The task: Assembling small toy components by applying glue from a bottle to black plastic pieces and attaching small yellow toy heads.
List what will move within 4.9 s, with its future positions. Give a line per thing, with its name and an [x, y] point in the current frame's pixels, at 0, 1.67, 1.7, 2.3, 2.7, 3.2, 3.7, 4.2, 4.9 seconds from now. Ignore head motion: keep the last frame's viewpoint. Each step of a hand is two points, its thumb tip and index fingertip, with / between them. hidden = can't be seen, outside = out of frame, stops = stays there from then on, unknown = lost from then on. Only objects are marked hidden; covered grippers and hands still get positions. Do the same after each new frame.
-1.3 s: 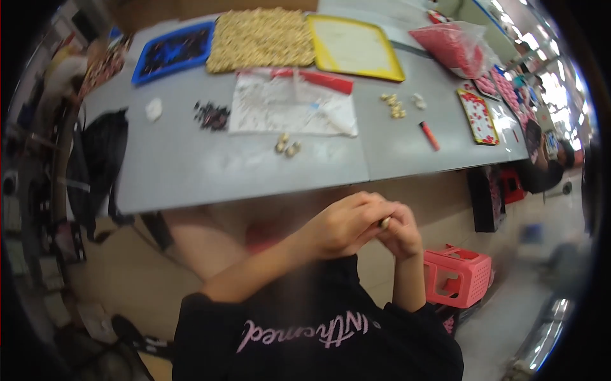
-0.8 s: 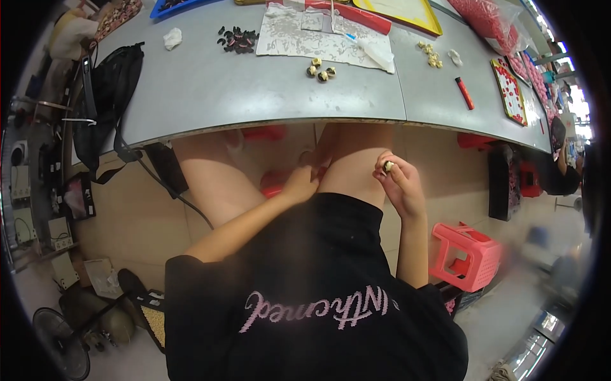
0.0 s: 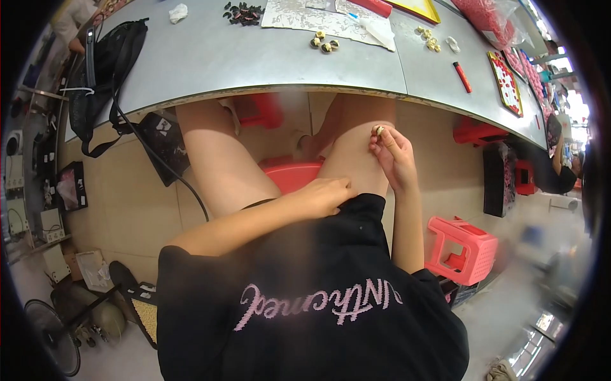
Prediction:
yellow toy head with black hair: [380, 130] [362, 113] [362, 114] [334, 126] [332, 129] [349, 129] [346, 135] [344, 131] [341, 126]
left hand: [340, 208]/[351, 197] [357, 180]/[349, 181] [357, 178]/[349, 179] [321, 133]/[323, 117] [331, 132]/[333, 117] [325, 132]/[324, 121] [314, 187]/[313, 182] [311, 185]/[306, 177] [320, 130]/[322, 127]
right hand: [385, 133]/[375, 129] [368, 115]/[357, 112] [368, 115]/[357, 113] [342, 127]/[330, 126] [337, 128]/[324, 130] [351, 128]/[338, 133] [349, 127]/[343, 128] [355, 121]/[348, 119] [344, 123]/[333, 130]

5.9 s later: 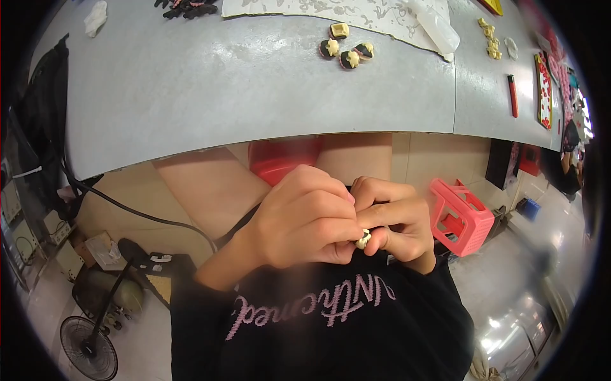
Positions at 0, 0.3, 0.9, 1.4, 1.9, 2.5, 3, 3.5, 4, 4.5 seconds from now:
yellow toy head with black hair: [363, 238] [361, 238] [356, 221] [355, 225] [348, 215] [347, 207] [352, 207] [393, 58] stops
left hand: [353, 223]/[358, 228] [352, 226]/[363, 228] [346, 227]/[353, 209] [343, 235]/[364, 198] [333, 227]/[368, 191] [336, 214]/[366, 196] [348, 213]/[374, 195] [199, 76]/[194, 47] [166, 18]/[174, 2] [168, 36]/[174, 18]
right hand: [357, 247]/[349, 232] [358, 249]/[347, 232] [356, 239]/[352, 216] [351, 247]/[347, 209] [337, 230]/[341, 202] [334, 218]/[339, 194] [341, 222]/[346, 196] [396, 72]/[404, 42] [434, 44]/[457, 22] [425, 37]/[440, 4]

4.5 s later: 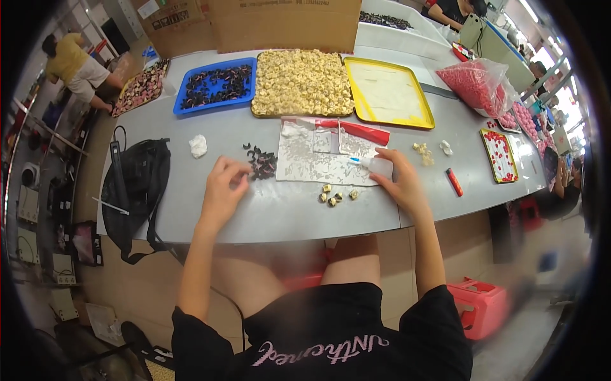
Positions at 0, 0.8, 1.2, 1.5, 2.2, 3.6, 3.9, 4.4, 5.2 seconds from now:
glue bottle with blue nozzle: [377, 167] [369, 108] [351, 122] [350, 124] [352, 122] [351, 121] [350, 122] [352, 121] [384, 127]
left hand: [244, 180]/[248, 171] [331, 164]/[323, 147] [325, 166]/[306, 147] [325, 167]/[305, 148] [325, 166]/[304, 151] [325, 167]/[304, 151] [329, 169]/[308, 151] [329, 169]/[307, 151] [320, 159]/[297, 147]
right hand: [375, 176]/[380, 152] [386, 100]/[356, 104] [366, 110]/[351, 121] [361, 114]/[350, 124] [363, 114]/[353, 124] [361, 114]/[350, 124] [359, 115]/[349, 124] [361, 115]/[351, 123] [383, 142]/[390, 127]

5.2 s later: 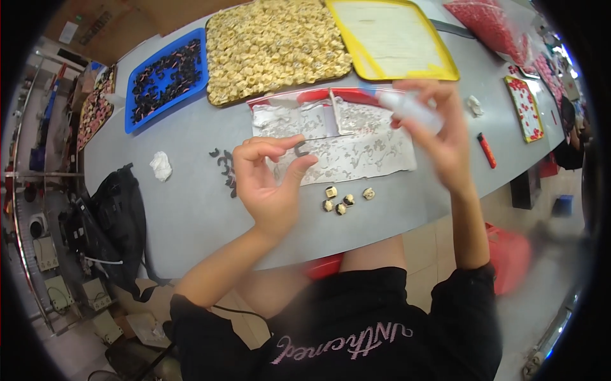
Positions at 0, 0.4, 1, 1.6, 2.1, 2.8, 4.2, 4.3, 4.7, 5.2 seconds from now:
glue bottle with blue nozzle: [412, 110] [394, 155] stops
curved black plastic hair piece: [301, 150] [297, 149] [317, 152] [353, 203] [355, 202] [366, 215] [372, 256] [370, 260] [369, 246] [367, 227]
small yellow toy head: hidden hidden hidden [365, 198] [363, 202] [371, 217] [377, 255] [376, 259] [375, 245] [373, 226]
left hand: [314, 159]/[276, 152] [314, 158]/[280, 150] [329, 163]/[293, 154] [362, 210]/[334, 194] [359, 209]/[337, 194] [366, 219]/[356, 205] [374, 250]/[377, 245] [373, 251]/[377, 248] [370, 257]/[369, 262] [372, 248]/[371, 215]
right hand: [406, 121]/[415, 98] [405, 152]/[408, 139] [439, 116]/[435, 106] [371, 199]/[377, 179] [370, 204]/[364, 175] [373, 220]/[378, 178] [374, 269]/[362, 247] [373, 272]/[360, 249] [374, 283]/[360, 263] [379, 237]/[384, 199]

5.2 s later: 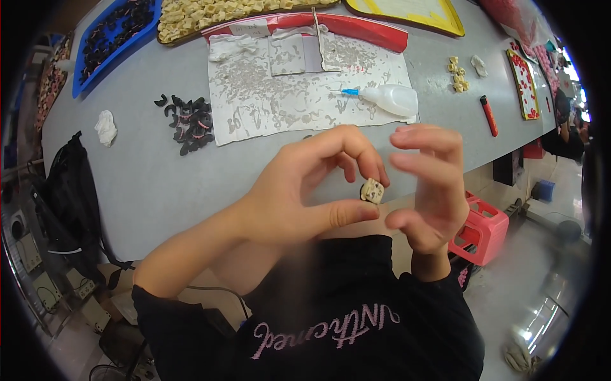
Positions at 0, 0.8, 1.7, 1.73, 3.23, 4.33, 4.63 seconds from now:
yellow toy head with black hair: [359, 146] [359, 146] [359, 146] [359, 146] [359, 146] [396, 157] hidden
curved black plastic hair piece: [364, 192] [364, 200] hidden hidden [343, 138] hidden hidden
small yellow toy head: [372, 191] [371, 200] [359, 171] [358, 170] [350, 138] [281, 124] [281, 124]
left hand: [371, 222]/[369, 176] [361, 206]/[379, 179] [350, 168]/[380, 155] [348, 169]/[379, 155] [343, 157]/[346, 132] [327, 106]/[318, 84] [237, 53]/[250, 54]
right hand: [380, 207]/[389, 154] [353, 209]/[357, 183] [350, 186]/[350, 153] [349, 185]/[349, 153] [365, 167]/[372, 122] [375, 134]/[374, 118] [335, 167]/[345, 118]

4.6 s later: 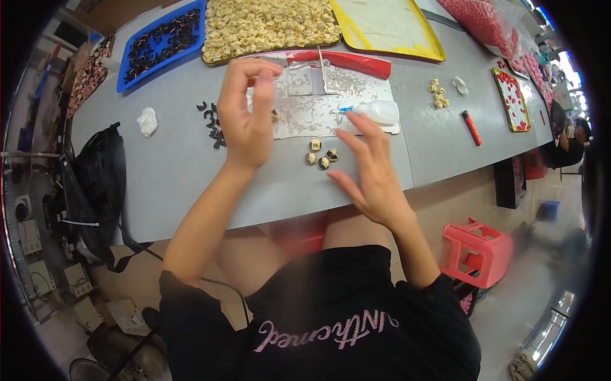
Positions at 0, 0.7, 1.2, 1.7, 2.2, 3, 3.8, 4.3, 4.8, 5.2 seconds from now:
glue bottle with blue nozzle: [378, 112] [378, 112] [372, 112] [369, 108] [365, 31] [356, 71] [353, 72] [353, 72] [355, 71] hidden
small yellow toy head: [275, 115] [295, 127] [300, 126] [300, 126] [300, 126] [300, 126] [300, 126] hidden hidden hidden
curved black plastic hair piece: hidden hidden hidden hidden [310, 93] [300, 101] stops
left hand: [269, 75]/[276, 77] [203, 93]/[206, 83] [207, 108]/[205, 106] [222, 88]/[227, 74] [314, 106]/[312, 76] [310, 114]/[274, 89] stops
right hand: [335, 169]/[341, 128] [319, 149]/[314, 127] [387, 125]/[391, 101] [383, 118]/[383, 100] [378, 34]/[362, 22] [373, 41]/[345, 53] [365, 42]/[339, 58] stops

